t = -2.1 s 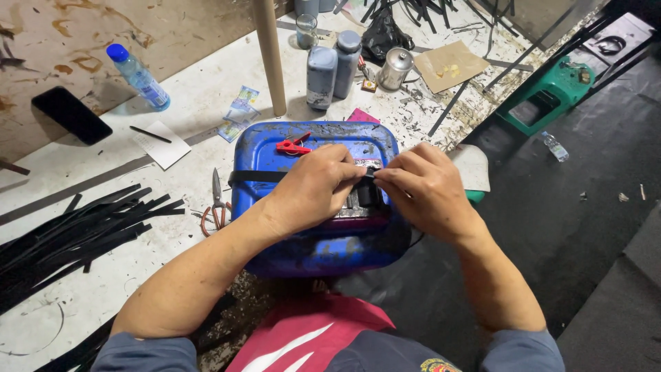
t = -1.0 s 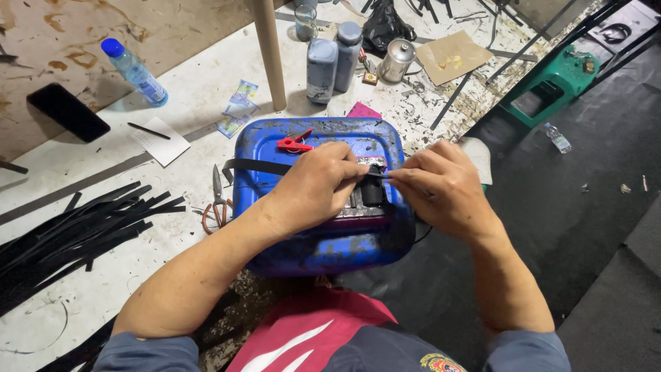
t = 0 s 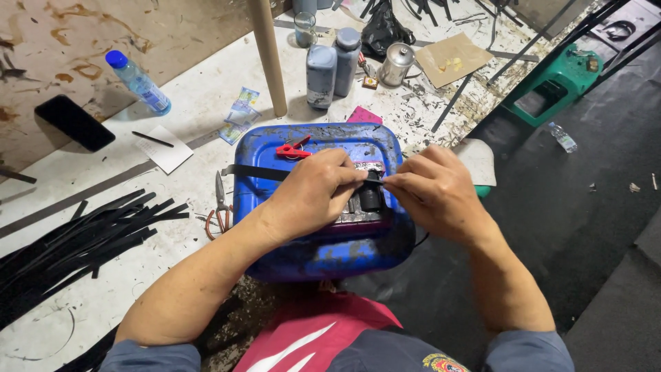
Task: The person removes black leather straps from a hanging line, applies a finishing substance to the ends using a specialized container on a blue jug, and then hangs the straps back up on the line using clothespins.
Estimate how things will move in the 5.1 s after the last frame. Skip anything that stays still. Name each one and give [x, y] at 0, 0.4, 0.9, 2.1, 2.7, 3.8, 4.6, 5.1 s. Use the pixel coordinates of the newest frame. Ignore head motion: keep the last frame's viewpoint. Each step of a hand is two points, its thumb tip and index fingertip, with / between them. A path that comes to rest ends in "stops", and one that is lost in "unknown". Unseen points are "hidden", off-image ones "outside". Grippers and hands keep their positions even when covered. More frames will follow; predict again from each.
black leather strap: [375, 181] [375, 181] [385, 183] [384, 182] [371, 174] [381, 181] [409, 182] [419, 187]
left hand: [356, 181]/[363, 183] [357, 181]/[363, 183] [358, 181]/[363, 182] [359, 179]/[362, 183] [361, 180]/[364, 182] [358, 180]/[370, 176] [391, 180]/[403, 160] [399, 180]/[413, 155]
right hand: [386, 182]/[392, 185] [388, 182]/[392, 185] [400, 186]/[404, 187] [402, 186]/[404, 186] [379, 180]/[381, 184] [395, 180]/[397, 187] [427, 184]/[429, 188] [440, 189]/[441, 194]

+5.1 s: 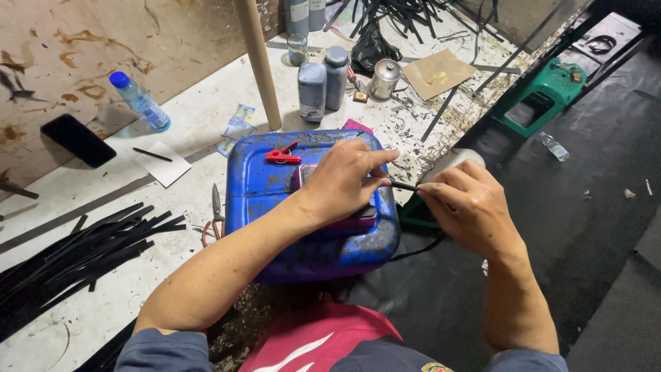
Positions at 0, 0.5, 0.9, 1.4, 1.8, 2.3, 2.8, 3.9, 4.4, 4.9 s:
black leather strap: [404, 187] [420, 196] [425, 225] [405, 309] outside outside outside hidden hidden hidden
left hand: [386, 182]/[397, 157] [403, 188]/[384, 199] [417, 209]/[405, 222] [392, 301]/[392, 320] outside outside outside unknown
right hand: [423, 188]/[425, 192] [434, 202]/[432, 205] [434, 238]/[434, 238] [398, 319]/[415, 321] outside outside outside outside unknown

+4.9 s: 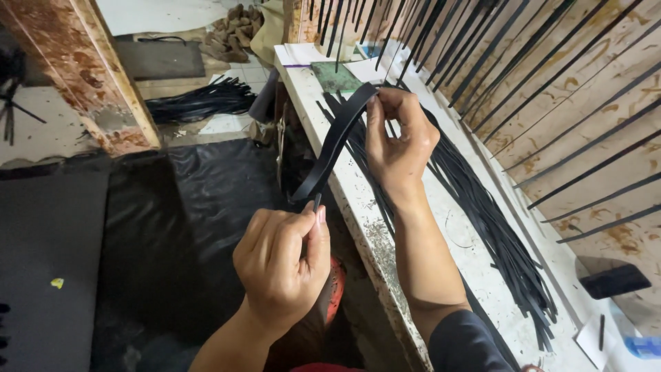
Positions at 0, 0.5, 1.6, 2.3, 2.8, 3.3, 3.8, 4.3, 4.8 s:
black leather strap: [339, 132] [355, 104] [456, 26] outside outside outside outside outside outside
left hand: [319, 207]/[314, 229] [327, 168]/[323, 185] [407, 9]/[395, 16] outside outside outside outside outside outside
right hand: [374, 97]/[373, 101] [392, 73]/[389, 77] outside outside outside/[593, 0] outside outside outside outside

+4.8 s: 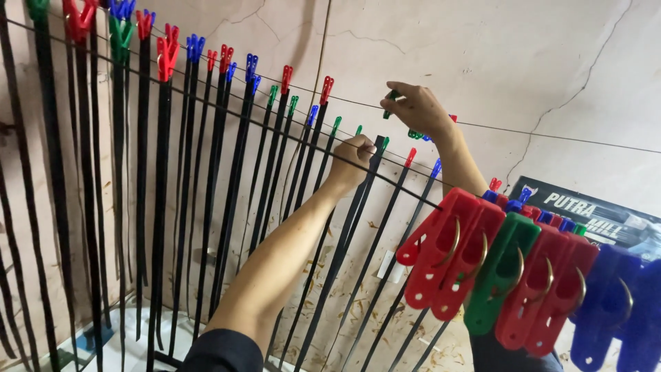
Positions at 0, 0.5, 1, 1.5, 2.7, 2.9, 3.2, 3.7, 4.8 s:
black leather strap: [342, 243] [348, 234] [349, 233] [334, 240] [315, 259] [315, 267] [335, 238] stops
green clothespin: [390, 103] [389, 111] [387, 117] [375, 103] [366, 100] stops
green clothespin: [418, 135] [418, 135] [418, 135] [418, 135] [441, 134] [456, 130] stops
blue clothespin: [427, 137] [427, 137] [427, 137] [427, 137] [444, 139] [462, 139] [511, 137] stops
blue clothespin: hidden hidden hidden hidden [450, 141] [469, 142] [500, 145] [551, 145] [551, 145]
blue clothespin: [438, 120] [438, 120] [438, 120] [438, 120] [457, 142] [477, 144] [506, 149] [557, 146] [557, 146]
left hand: [373, 148]/[375, 151] [381, 137]/[380, 138] [382, 133]/[381, 134] [359, 164]/[355, 167] [347, 196]/[330, 185] [345, 197]/[328, 184] [356, 203]/[335, 181] [400, 238]/[374, 195] [363, 249]/[359, 225]
right hand: [383, 100]/[386, 87] [384, 98]/[384, 96] [383, 100]/[383, 99] [369, 93]/[374, 86] [444, 123]/[442, 111] [467, 124]/[463, 115] [503, 131]/[495, 120] [569, 139]/[558, 130] [461, 121]/[462, 106]

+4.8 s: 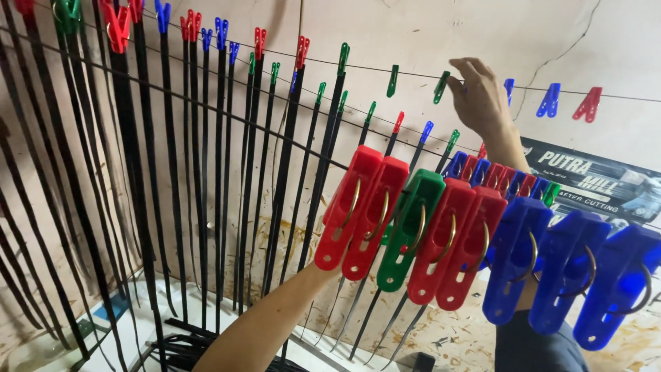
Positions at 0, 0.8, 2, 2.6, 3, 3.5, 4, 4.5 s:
left hand: [350, 222]/[346, 197] [389, 228]/[397, 209] outside outside outside outside outside outside
right hand: [452, 77]/[454, 61] [453, 142]/[471, 103] outside outside outside outside outside outside

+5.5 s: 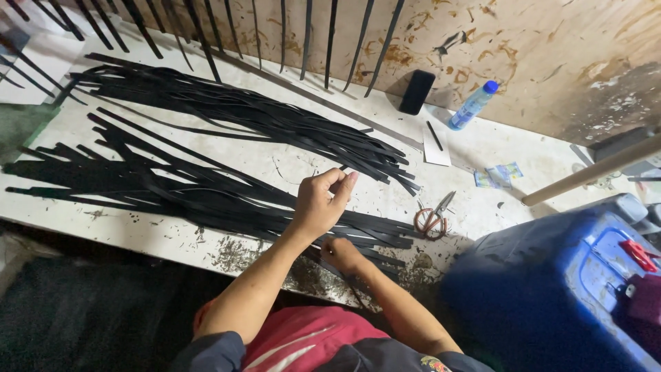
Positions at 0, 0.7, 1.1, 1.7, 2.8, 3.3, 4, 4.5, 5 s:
black leather strap: [322, 256] [416, 218] [460, 221] [493, 228] [537, 236] [466, 224] [475, 205] [474, 202] [458, 201]
left hand: [355, 179]/[349, 195] [396, 191]/[388, 197] [439, 209]/[432, 205] [478, 201]/[471, 200] [529, 244]/[527, 239] [469, 203]/[459, 205] [427, 177]/[424, 174] [444, 185]/[453, 181] [428, 181]/[427, 184]
right hand: [322, 252]/[324, 250] [443, 239]/[436, 223] [491, 246]/[492, 239] [527, 267]/[522, 256] [597, 289]/[607, 254] [463, 249]/[456, 244] [481, 231]/[491, 216] [484, 224]/[496, 208] [500, 223]/[494, 225]

